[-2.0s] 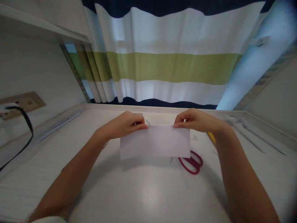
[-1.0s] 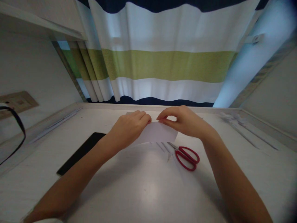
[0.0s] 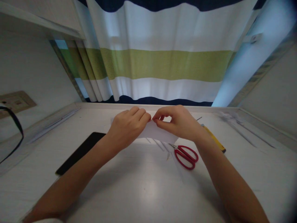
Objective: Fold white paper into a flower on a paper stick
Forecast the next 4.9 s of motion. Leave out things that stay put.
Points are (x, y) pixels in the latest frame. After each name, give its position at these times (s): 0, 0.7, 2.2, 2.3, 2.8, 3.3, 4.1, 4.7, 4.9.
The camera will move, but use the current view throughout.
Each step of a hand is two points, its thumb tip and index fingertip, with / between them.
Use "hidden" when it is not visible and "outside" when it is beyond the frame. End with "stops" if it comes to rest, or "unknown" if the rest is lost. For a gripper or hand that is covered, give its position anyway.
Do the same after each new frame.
white paper sheet: (149, 131) (139, 120) (152, 132) (151, 132) (155, 130) (157, 122) (161, 116) (160, 118) (159, 117)
left hand: (146, 120)/(144, 122) (137, 110)/(135, 110) (149, 123)/(148, 121) (149, 124)/(148, 122) (149, 124)/(148, 124) (147, 123)/(146, 122) (142, 117)/(141, 116) (135, 113)/(133, 111) (132, 111)/(130, 110)
right hand: (159, 121)/(155, 122) (166, 114)/(163, 113) (156, 122)/(156, 124) (156, 122)/(157, 125) (162, 122)/(161, 126) (170, 118)/(167, 120) (179, 112)/(176, 114) stops

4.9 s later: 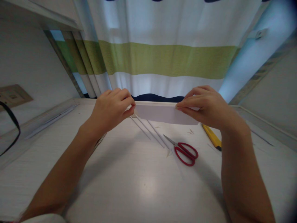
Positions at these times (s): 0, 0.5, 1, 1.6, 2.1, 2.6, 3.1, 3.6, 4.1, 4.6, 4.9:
white paper sheet: (160, 113) (157, 120) (151, 124) (151, 119) (145, 114) (144, 113) (149, 117) (154, 124) (154, 125) (157, 122) (160, 120)
left hand: (132, 106)/(131, 105) (147, 112)/(145, 104) (150, 116)/(147, 114) (147, 113)/(144, 113) (141, 107)/(138, 107) (139, 106)/(136, 105) (144, 110)/(139, 110) (149, 116)/(150, 114) (149, 117)/(150, 116) (149, 117)/(147, 118) (146, 115)/(143, 115)
right hand: (182, 108)/(178, 110) (169, 109)/(167, 112) (157, 115)/(154, 115) (163, 111)/(161, 111) (176, 103)/(174, 102) (182, 100)/(179, 99) (183, 99)/(181, 94) (160, 115)/(159, 116) (158, 117)/(158, 118) (165, 115)/(162, 116) (170, 111)/(167, 113)

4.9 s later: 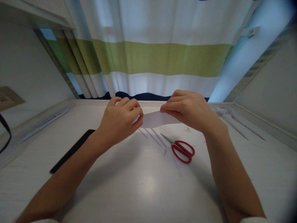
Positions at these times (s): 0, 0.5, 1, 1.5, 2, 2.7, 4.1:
white paper sheet: (155, 120) (165, 112) (177, 102) (157, 89) (148, 87) (147, 105) (150, 119)
left hand: (142, 115)/(139, 115) (136, 111)/(132, 110) (126, 106)/(123, 106) (144, 121)/(144, 116) (140, 112)/(141, 114) (143, 113)/(137, 117) (145, 116)/(140, 119)
right hand: (165, 110)/(162, 112) (179, 103)/(175, 105) (193, 95)/(191, 95) (182, 89)/(181, 89) (173, 95)/(172, 97) (159, 111)/(159, 95) (158, 119)/(152, 98)

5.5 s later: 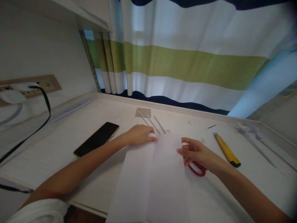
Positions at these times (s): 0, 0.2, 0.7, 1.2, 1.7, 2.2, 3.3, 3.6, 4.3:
white paper sheet: (152, 177) (154, 180) (155, 172) (158, 169) (159, 170) (160, 166) (160, 164) (160, 163) (155, 169)
left hand: (158, 139)/(154, 134) (157, 140)/(155, 139) (158, 128)/(158, 132) (162, 129)/(158, 135) (166, 128)/(160, 134) (166, 124)/(160, 131) (165, 123)/(161, 130) (164, 122)/(159, 130) (159, 128)/(155, 133)
right hand: (178, 151)/(177, 143) (180, 145)/(179, 130) (163, 130)/(161, 133) (168, 131)/(166, 135) (168, 129)/(165, 134) (168, 126)/(166, 131) (168, 125)/(166, 129) (167, 125)/(165, 128) (162, 126)/(161, 126)

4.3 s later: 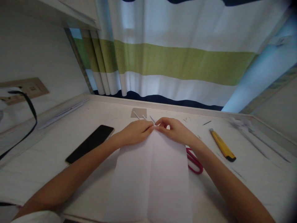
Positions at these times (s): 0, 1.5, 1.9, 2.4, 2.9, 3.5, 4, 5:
white paper sheet: (151, 172) (142, 182) (142, 184) (141, 185) (140, 182) (141, 182) (142, 178) (142, 172)
left hand: (154, 128)/(150, 134) (139, 157)/(138, 143) unknown

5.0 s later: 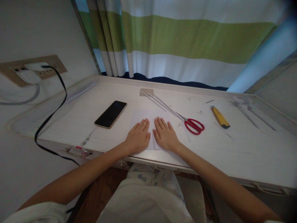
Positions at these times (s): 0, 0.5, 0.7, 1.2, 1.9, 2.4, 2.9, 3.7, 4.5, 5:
white paper sheet: (153, 131) (168, 130) (172, 130) (170, 124) (166, 119) (171, 109) (166, 113) (169, 121) (174, 118) (173, 119)
white paper half sheet: hidden (138, 128) (138, 127) (138, 124) (137, 120) (137, 117) stops

